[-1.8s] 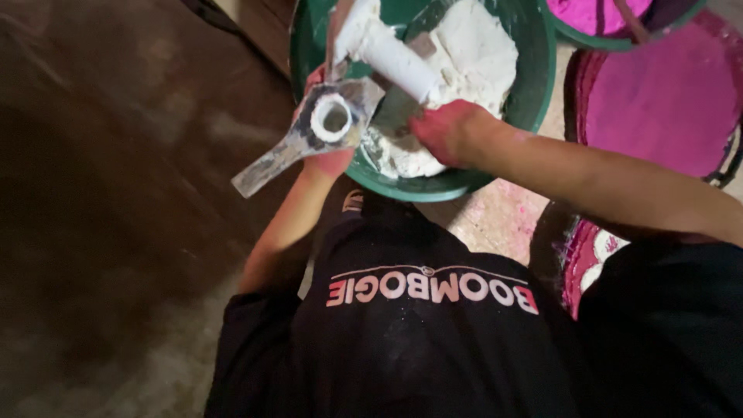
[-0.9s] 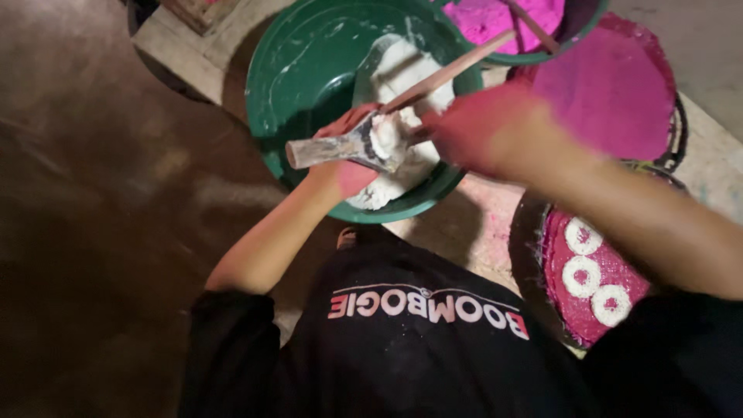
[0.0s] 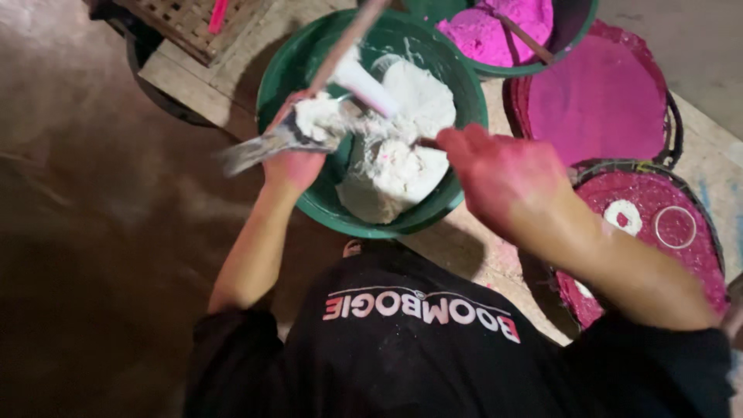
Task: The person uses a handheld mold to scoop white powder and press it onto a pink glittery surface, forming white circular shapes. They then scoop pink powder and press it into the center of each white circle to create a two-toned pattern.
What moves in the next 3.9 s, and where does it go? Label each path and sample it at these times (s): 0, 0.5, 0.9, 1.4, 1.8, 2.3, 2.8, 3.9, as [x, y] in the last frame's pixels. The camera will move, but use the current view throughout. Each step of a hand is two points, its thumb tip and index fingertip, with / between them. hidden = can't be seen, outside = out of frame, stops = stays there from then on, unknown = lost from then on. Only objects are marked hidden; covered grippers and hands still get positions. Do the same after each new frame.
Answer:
wooden dough press with brass nozzle: [316, 114] [317, 98] [305, 67] [502, 181] [599, 311] [705, 304] outside outside
wooden-handled spatula for white dough: [412, 139] [397, 146] [374, 178] [382, 162] stops
round basket tray with glittery pink liner: [644, 238] [644, 238] [644, 238] [644, 238] [644, 238] [644, 238] [710, 268] outside
thin white guide ring: [674, 228] [674, 228] [674, 228] [674, 228] [674, 228] [674, 228] [674, 228] [621, 220]
left hand: [344, 127]/[329, 100] [345, 111]/[328, 75] [314, 75]/[294, 44] [445, 218]/[463, 206] [558, 297]/[570, 285] [642, 296]/[663, 288] [575, 188]/[589, 180] [621, 242]/[631, 237]
right hand: [455, 160]/[437, 140] [418, 173]/[407, 145] [414, 195]/[392, 167] [621, 150]/[594, 82] [660, 350]/[727, 348] outside/[687, 330] [742, 407]/outside [738, 373]/outside

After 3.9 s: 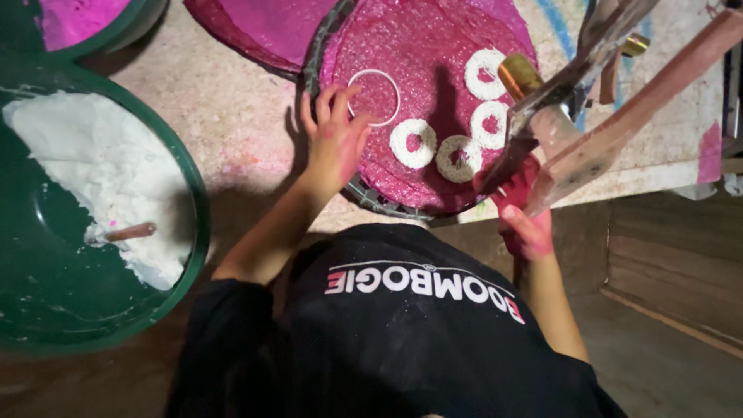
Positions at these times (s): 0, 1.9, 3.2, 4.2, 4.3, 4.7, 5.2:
wooden dough press with brass nozzle: [563, 134] [387, 87] [624, 161] [461, 83] [456, 84] [470, 79] [471, 97]
thin white guide ring: [373, 98] hidden [434, 97] [439, 113] stops
left hand: [370, 133]/[373, 123] [277, 15]/[315, 27] [427, 127]/[446, 53] outside/[393, 11] outside/[388, 18] outside/[408, 19] [404, 15]/[414, 34]
right hand: [503, 214]/[519, 152] [424, 112]/[434, 145] [633, 227]/[574, 187] [497, 102]/[497, 142] [489, 106]/[493, 144] [497, 98]/[502, 114] [504, 110]/[508, 141]

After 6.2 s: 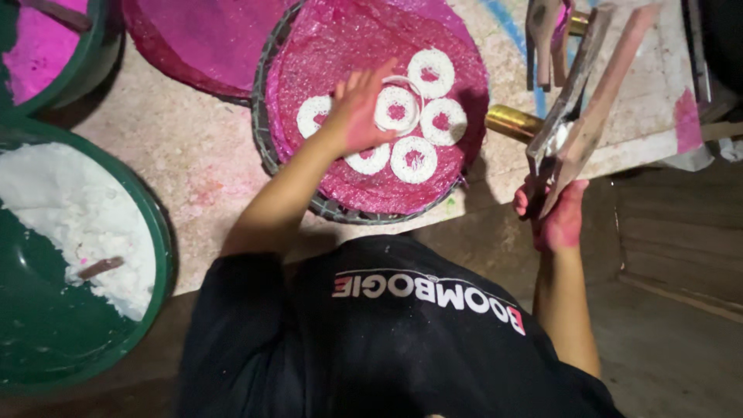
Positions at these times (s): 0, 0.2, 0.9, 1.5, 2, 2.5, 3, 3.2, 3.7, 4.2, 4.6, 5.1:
wooden dough press with brass nozzle: [571, 128] [574, 126] [333, 331] outside outside outside outside outside outside outside outside outside
wooden-handled spatula for white dough: [98, 268] [98, 268] [98, 268] [98, 268] [98, 268] outside [48, 311] [24, 303] outside outside outside outside
thin white guide ring: [397, 104] [368, 66] [331, 71] stops
left hand: [397, 139]/[388, 57] [377, 109]/[356, 20] [361, 329]/[373, 284] outside outside outside outside outside outside outside outside outside
right hand: [591, 183]/[533, 177] [594, 181]/[532, 172] [356, 324]/[316, 257] outside outside outside outside outside outside outside outside outside

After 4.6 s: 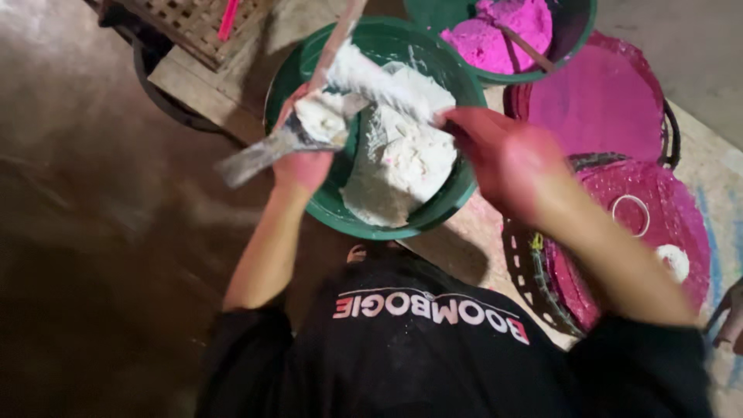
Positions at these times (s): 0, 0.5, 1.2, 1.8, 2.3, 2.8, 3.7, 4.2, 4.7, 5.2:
wooden dough press with brass nozzle: [319, 107] [331, 97] [315, 115] [336, 101] [367, 102] [284, 94] [440, 237] [576, 227] outside outside
wooden-handled spatula for white dough: [420, 110] [409, 117] [473, 103] [417, 105] [412, 96] [394, 145] [408, 155] stops
round basket tray with glittery pink liner: [615, 238] [615, 238] [615, 238] [615, 238] [615, 238] [615, 238] [615, 238] [615, 238] [634, 232] [666, 226]
left hand: [347, 120]/[328, 91] [349, 113]/[341, 80] [312, 168]/[326, 141] [359, 148]/[361, 131] [384, 149]/[383, 121] [304, 149]/[315, 135] [430, 269]/[463, 229] [548, 229]/[554, 200] [558, 177]/[564, 175] [558, 232]/[547, 215]
right hand: [466, 146]/[447, 111] [425, 157]/[419, 131] [498, 132]/[493, 98] [428, 142]/[429, 114] [419, 130]/[418, 103] [422, 165]/[422, 127] [472, 271]/[494, 224] [568, 321]/[549, 280] [730, 356]/outside [726, 319]/outside

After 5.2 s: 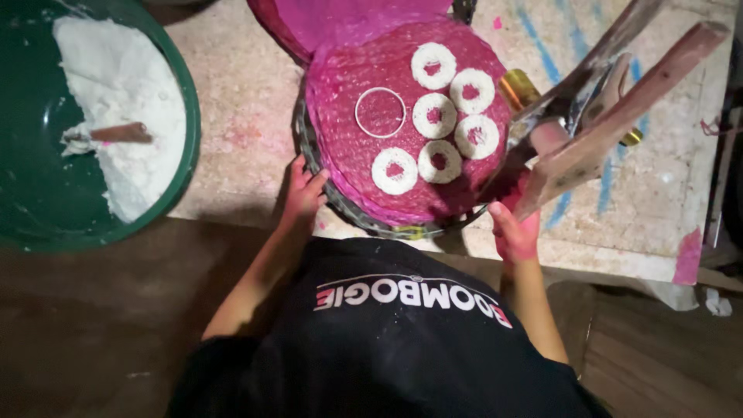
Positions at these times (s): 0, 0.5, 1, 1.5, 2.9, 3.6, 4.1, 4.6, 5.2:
wooden dough press with brass nozzle: [563, 145] [560, 156] [573, 159] [561, 168] [466, 140] [430, 110] [426, 113] [412, 109] [561, 125]
round basket tray with glittery pink liner: [404, 128] [418, 119] stops
thin white guide ring: [381, 113] [388, 119] [390, 121] [260, 54] [401, 123] stops
left hand: [323, 176]/[313, 157] [394, 135]/[407, 101] [389, 120]/[388, 97] [287, 66]/[293, 67] [373, 71]/[388, 54] [335, 34]/[351, 47] [340, 48]/[353, 54] [327, 25]/[349, 42] [400, 144]/[406, 67]
right hand: [491, 208]/[512, 171] [489, 219]/[509, 184] [500, 215]/[519, 182] [495, 226]/[520, 195] [500, 196]/[450, 183] [474, 127]/[462, 166] [461, 129]/[455, 167] [446, 133]/[442, 151] [597, 174]/[548, 166]

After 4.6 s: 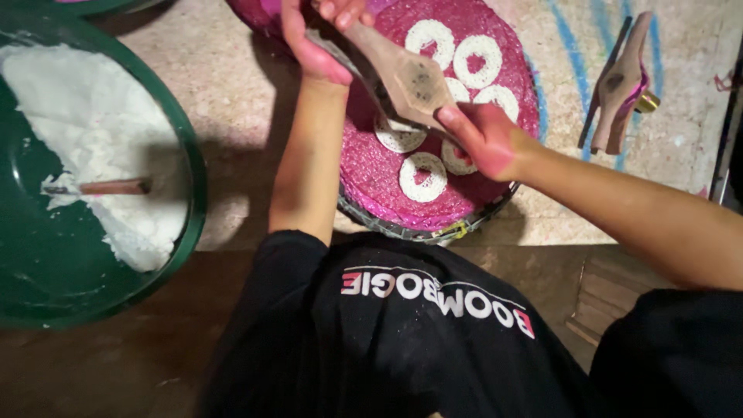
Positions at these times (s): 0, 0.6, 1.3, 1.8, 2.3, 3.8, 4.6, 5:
wooden dough press with brass nozzle: [404, 84] [581, 86] [643, 162] [607, 164] [573, 151] [384, 108] [379, 114] [508, 86]
round basket tray with glittery pink liner: [432, 122] [432, 122] [432, 122] [423, 138] stops
thin white guide ring: [401, 125] [389, 111] [362, 54] [368, 103] [376, 123] [374, 141] [374, 141] [376, 132]
left hand: outside/[321, 10] [394, 124]/[392, 33] [357, 82]/outside [308, 135]/[306, 107] [384, 163]/[327, 89] [256, 28]/[285, 50] [275, 37]/[290, 58] [355, 109]/[357, 70]
right hand: [446, 110]/[442, 128] [628, 143]/[565, 135] [644, 236]/[588, 206] [614, 238]/[554, 194] [589, 224]/[534, 174] [424, 130]/[437, 147] [414, 132]/[430, 144] [556, 129]/[543, 164]

